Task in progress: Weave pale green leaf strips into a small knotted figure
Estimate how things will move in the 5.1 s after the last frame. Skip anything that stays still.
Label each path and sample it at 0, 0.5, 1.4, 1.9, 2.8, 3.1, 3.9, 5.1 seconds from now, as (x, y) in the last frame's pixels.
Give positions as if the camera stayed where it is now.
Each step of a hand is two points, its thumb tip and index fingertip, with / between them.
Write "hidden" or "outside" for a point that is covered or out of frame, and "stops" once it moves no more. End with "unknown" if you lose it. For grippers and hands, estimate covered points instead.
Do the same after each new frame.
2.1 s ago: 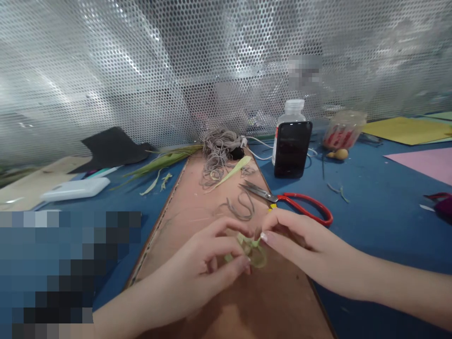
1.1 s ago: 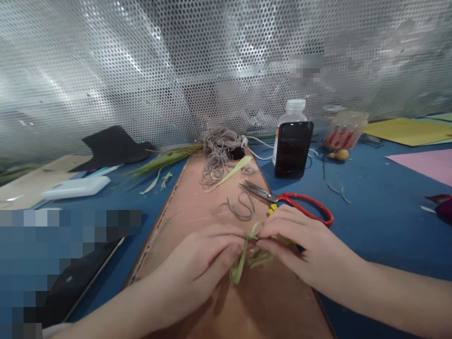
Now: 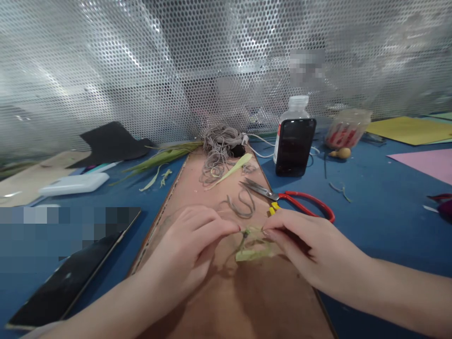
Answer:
knotted pale green leaf strips: (249, 240) (250, 239) (248, 246) (253, 249) (254, 261) (254, 262) (251, 246) (255, 245)
left hand: (221, 238)/(238, 235) (220, 236)/(237, 233) (242, 242)/(249, 242) (240, 253)/(250, 255) (236, 262)/(249, 271) (236, 266)/(254, 268) (237, 250)/(244, 237) (237, 261)/(245, 269)
right hand: (274, 232)/(267, 240) (277, 227)/(269, 232) (272, 243)/(257, 247) (266, 248)/(264, 260) (267, 261)/(264, 271) (270, 269)/(280, 286) (268, 245)/(259, 254) (276, 246)/(274, 257)

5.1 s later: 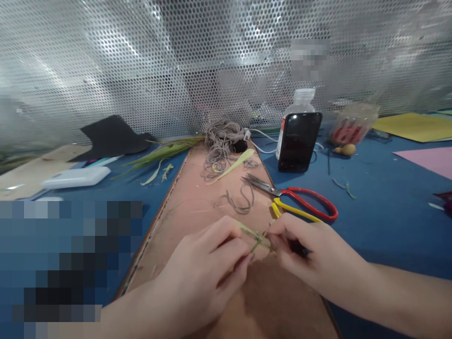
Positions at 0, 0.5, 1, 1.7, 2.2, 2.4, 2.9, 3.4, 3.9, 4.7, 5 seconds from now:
left hand: (240, 255)/(248, 263) (244, 264)/(248, 271) (243, 248)/(253, 241) (234, 252)/(252, 256) (242, 248)/(257, 242) (248, 255)/(257, 248) (246, 251)/(257, 250) (248, 252)/(251, 256) (247, 252)/(250, 255) (249, 250)/(255, 247) (256, 246)/(249, 220)
right hand: (279, 241)/(278, 252) (279, 242)/(274, 251) (277, 246)/(265, 248) (276, 245)/(274, 252) (274, 244)/(274, 252) (270, 243)/(271, 254) (264, 240)/(270, 257) (264, 241)/(268, 258) (268, 244)/(273, 261) (270, 251)/(270, 259) (266, 239)/(273, 251)

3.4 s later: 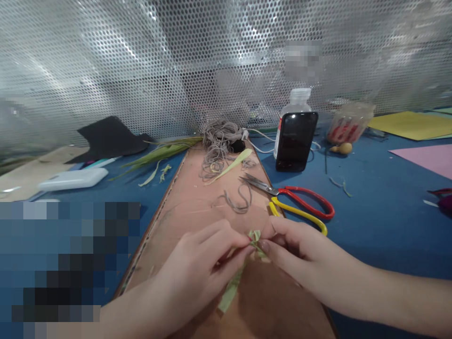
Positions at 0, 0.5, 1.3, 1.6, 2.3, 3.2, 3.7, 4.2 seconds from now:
knotted pale green leaf strips: (255, 244) (254, 244) (253, 244) (250, 237) (253, 238) (249, 245) (249, 240) (248, 237)
left hand: (244, 250)/(248, 254) (244, 251)/(247, 254) (245, 248)/(251, 245) (252, 245)/(246, 219) (251, 247)/(248, 231) (252, 250)/(254, 245) (250, 246)/(252, 245) (250, 243)/(247, 234)
right hand: (260, 240)/(264, 256) (264, 242)/(269, 259) (266, 250)/(266, 257) (262, 238)/(269, 250) (265, 234)/(273, 248) (256, 239)/(262, 255) (257, 240)/(263, 255) (257, 238)/(260, 252)

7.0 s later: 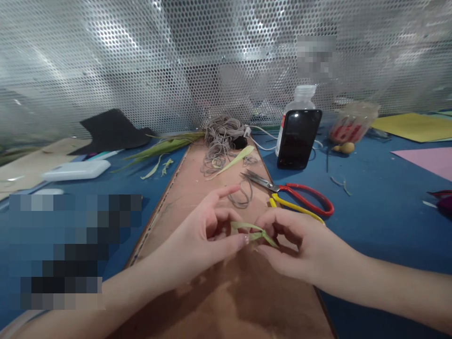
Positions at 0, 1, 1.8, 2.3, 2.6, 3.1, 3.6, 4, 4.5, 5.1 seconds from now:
left hand: (249, 235)/(241, 189) (252, 241)/(244, 193) (253, 229)/(247, 237) (247, 228)/(243, 235) (246, 230)/(243, 235) (245, 230)/(245, 234) (246, 227)/(247, 225) (253, 233)/(261, 228) (260, 240)/(262, 241) (263, 246)/(263, 250)
right hand: (261, 249)/(262, 245) (270, 240)/(273, 245) (264, 235)/(271, 240) (269, 236)/(269, 246) (268, 245)/(272, 262) (264, 242)/(262, 252) (269, 240)/(244, 219) (256, 229)/(248, 226) (256, 228)/(261, 237) (256, 227)/(261, 237)

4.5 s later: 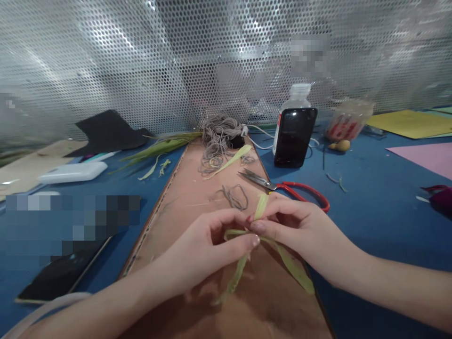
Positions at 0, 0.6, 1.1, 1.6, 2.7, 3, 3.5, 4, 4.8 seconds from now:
knotted pale green leaf strips: (257, 236) (256, 238) (247, 230) (249, 226) (255, 228) (256, 226) (254, 233) (246, 222) (252, 228)
left hand: (256, 236)/(258, 237) (260, 242)/(259, 246) (244, 223)/(255, 221) (239, 218)/(239, 228) (253, 236)/(245, 235) (255, 230)/(248, 233) (255, 235)/(254, 234) (252, 225)/(245, 229) (253, 232)/(245, 236)
right hand: (252, 225)/(258, 233) (252, 223)/(257, 233) (255, 234)/(245, 219) (257, 220)/(243, 212) (260, 221)/(248, 209) (258, 218)/(249, 209) (258, 228)/(245, 221) (271, 243)/(249, 242) (261, 230)/(261, 239)

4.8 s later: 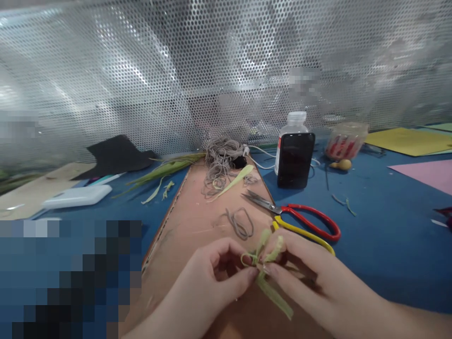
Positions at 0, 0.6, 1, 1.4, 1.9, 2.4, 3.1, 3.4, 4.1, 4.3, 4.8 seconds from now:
knotted pale green leaf strips: (259, 263) (261, 263) (261, 263) (257, 261) (259, 268) (255, 259) (268, 287) (265, 287) (252, 271) (253, 269) (253, 277)
left hand: (260, 268)/(252, 271) (263, 271)/(260, 267) (261, 263)/(258, 260) (253, 262)/(253, 258) (269, 281)/(260, 268) (251, 259)/(250, 257) (268, 292)/(268, 293) (270, 295)/(270, 294) (249, 277)/(257, 273) (247, 278)/(255, 273) (270, 293)/(266, 287)
right hand: (269, 266)/(269, 277) (265, 253)/(268, 258) (266, 250)/(263, 231) (275, 271)/(260, 267) (273, 277)/(272, 292) (285, 275)/(262, 291) (263, 280)/(269, 280) (259, 277)/(271, 271) (285, 274)/(255, 282) (272, 278)/(249, 277) (264, 279)/(264, 288)

